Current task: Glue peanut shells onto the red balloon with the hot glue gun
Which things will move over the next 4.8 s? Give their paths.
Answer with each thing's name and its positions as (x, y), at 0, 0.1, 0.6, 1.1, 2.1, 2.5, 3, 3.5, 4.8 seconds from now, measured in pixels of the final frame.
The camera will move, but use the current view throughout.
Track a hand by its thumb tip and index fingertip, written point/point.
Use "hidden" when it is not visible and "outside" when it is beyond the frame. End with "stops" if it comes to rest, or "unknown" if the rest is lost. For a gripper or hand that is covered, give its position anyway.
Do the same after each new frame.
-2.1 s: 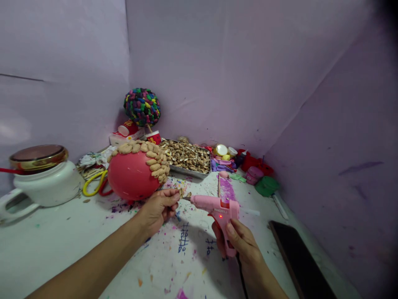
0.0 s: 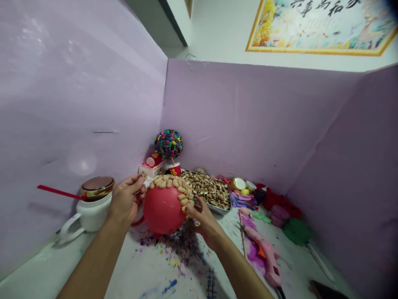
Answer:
red balloon partly covered with peanut shells: (167, 205) (167, 205) (190, 225) stops
peanut shell: (144, 175) (145, 177) (166, 191) (188, 218) (191, 224) (193, 224) hidden hidden hidden
left hand: (148, 180)/(144, 177) (150, 181)/(146, 179) (169, 197)/(167, 194) (183, 225)/(192, 218) (183, 225)/(188, 226) (185, 224)/(193, 228) (180, 213)/(184, 210) (187, 213)/(186, 200) (190, 213)/(186, 201)
right hand: (190, 203)/(196, 195) (187, 200)/(193, 192) (200, 227)/(215, 206) (200, 230)/(215, 208) (195, 236)/(215, 209) (196, 236)/(215, 209) (199, 234)/(214, 208) (212, 225)/(218, 206) (217, 221)/(217, 207)

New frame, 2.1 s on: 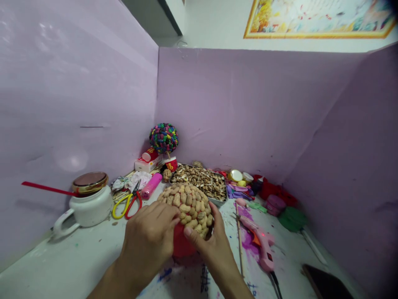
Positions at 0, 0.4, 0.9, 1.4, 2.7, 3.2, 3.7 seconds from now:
red balloon partly covered with peanut shells: (185, 220) (186, 220) (185, 219) (186, 221) (186, 220) (179, 215) (173, 205)
left hand: (174, 217)/(179, 218) (176, 216)/(184, 219) (170, 205)/(175, 202) (179, 205)/(179, 193) (181, 205)/(178, 194) (171, 196)/(168, 185) (166, 197)/(168, 185)
right hand: (187, 227)/(208, 201) (188, 227)/(209, 201) (191, 225)/(208, 200) (203, 216)/(212, 198) (209, 212)/(211, 198) (195, 226)/(205, 195) (196, 203)/(194, 190)

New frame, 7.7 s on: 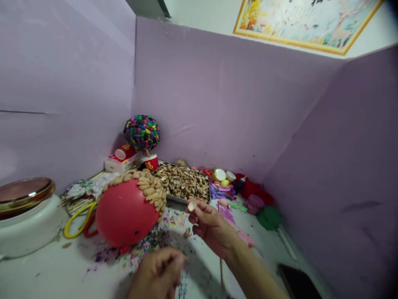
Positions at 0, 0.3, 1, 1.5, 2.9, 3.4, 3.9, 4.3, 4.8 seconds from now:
pink hot glue gun: (239, 232) (239, 232) (239, 232) (239, 232) (242, 235) (220, 237) (220, 238) (229, 237) (231, 262)
peanut shell: (192, 206) (190, 252) (190, 265) (190, 267) (194, 266) (201, 282) (198, 281) (186, 253) (182, 246)
right hand: (194, 209)/(188, 203) (195, 260)/(186, 248) (191, 270)/(191, 269) (192, 265)/(188, 258) (242, 244)/(246, 252) (202, 271)/(204, 257) (199, 271)/(204, 263) (215, 264)/(210, 255) (239, 284)/(216, 296)

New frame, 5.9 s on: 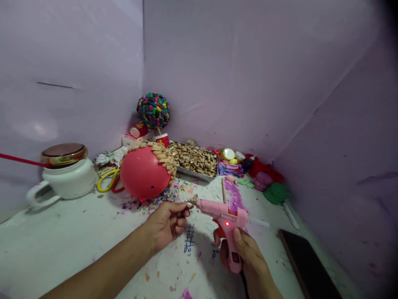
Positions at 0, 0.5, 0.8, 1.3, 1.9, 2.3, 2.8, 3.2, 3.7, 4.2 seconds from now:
right hand: (233, 225)/(215, 243) (234, 225)/(217, 242) (234, 224)/(218, 241) (236, 225)/(218, 240) (234, 225)/(219, 240) (234, 224)/(221, 243) (233, 225)/(221, 243) (232, 227)/(221, 242) (234, 227)/(224, 247) (235, 226)/(224, 245)

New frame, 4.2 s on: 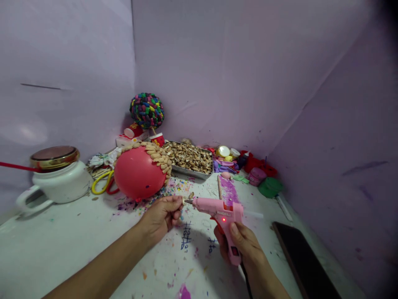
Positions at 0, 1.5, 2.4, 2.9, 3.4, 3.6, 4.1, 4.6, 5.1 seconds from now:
pink hot glue gun: (225, 216) (223, 215) (224, 215) (249, 198) (237, 200) stops
red balloon partly covered with peanut shells: (142, 171) (142, 171) (142, 171) (142, 171) (142, 171) (142, 171) (138, 174) (175, 200) (177, 203)
peanut shell: (183, 200) (181, 197) (182, 197) (181, 198) (175, 191) (125, 153) (111, 142) (148, 181) (169, 197)
left hand: (182, 202)/(181, 202) (184, 198)/(181, 199) (184, 199)/(183, 199) (185, 199)/(181, 201) (174, 190)/(174, 195) (124, 153)/(129, 155) (112, 144)/(110, 144) (147, 183)/(150, 182) (154, 204)/(175, 194)
right hand: (229, 221)/(219, 240) (227, 222)/(223, 242) (227, 221)/(218, 232) (240, 205)/(238, 208) (238, 198)/(248, 211) (209, 185)/(211, 190) (160, 154)/(163, 155) (190, 206)/(206, 182) (190, 212)/(206, 184)

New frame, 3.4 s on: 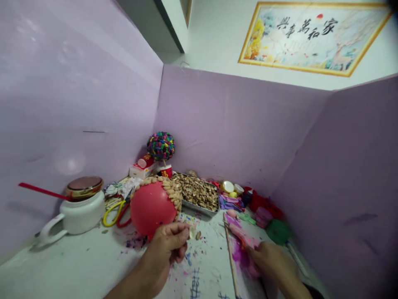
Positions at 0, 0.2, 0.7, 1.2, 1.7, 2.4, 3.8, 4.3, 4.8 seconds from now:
red balloon partly covered with peanut shells: (155, 207) (155, 207) (154, 208) (188, 240) (192, 244) (193, 244) (194, 244) (194, 246) (194, 249)
peanut shell: (191, 230) (158, 194) (137, 177) (170, 219) (187, 237) (191, 235) (193, 233) hidden hidden
left hand: (191, 230)/(189, 235) (159, 195)/(158, 194) (137, 179)/(135, 178) (169, 221)/(171, 220) (174, 243)/(194, 235) (180, 237)/(193, 238) (187, 233)/(190, 231) (193, 245)/(194, 209) (189, 244)/(194, 213)
right hand: (247, 242)/(259, 259) (219, 225)/(221, 231) (177, 191)/(176, 190) (204, 249)/(216, 221) (205, 255)/(216, 224) (207, 255)/(217, 224) (210, 257)/(217, 225) (214, 255)/(226, 225) (200, 247)/(213, 223)

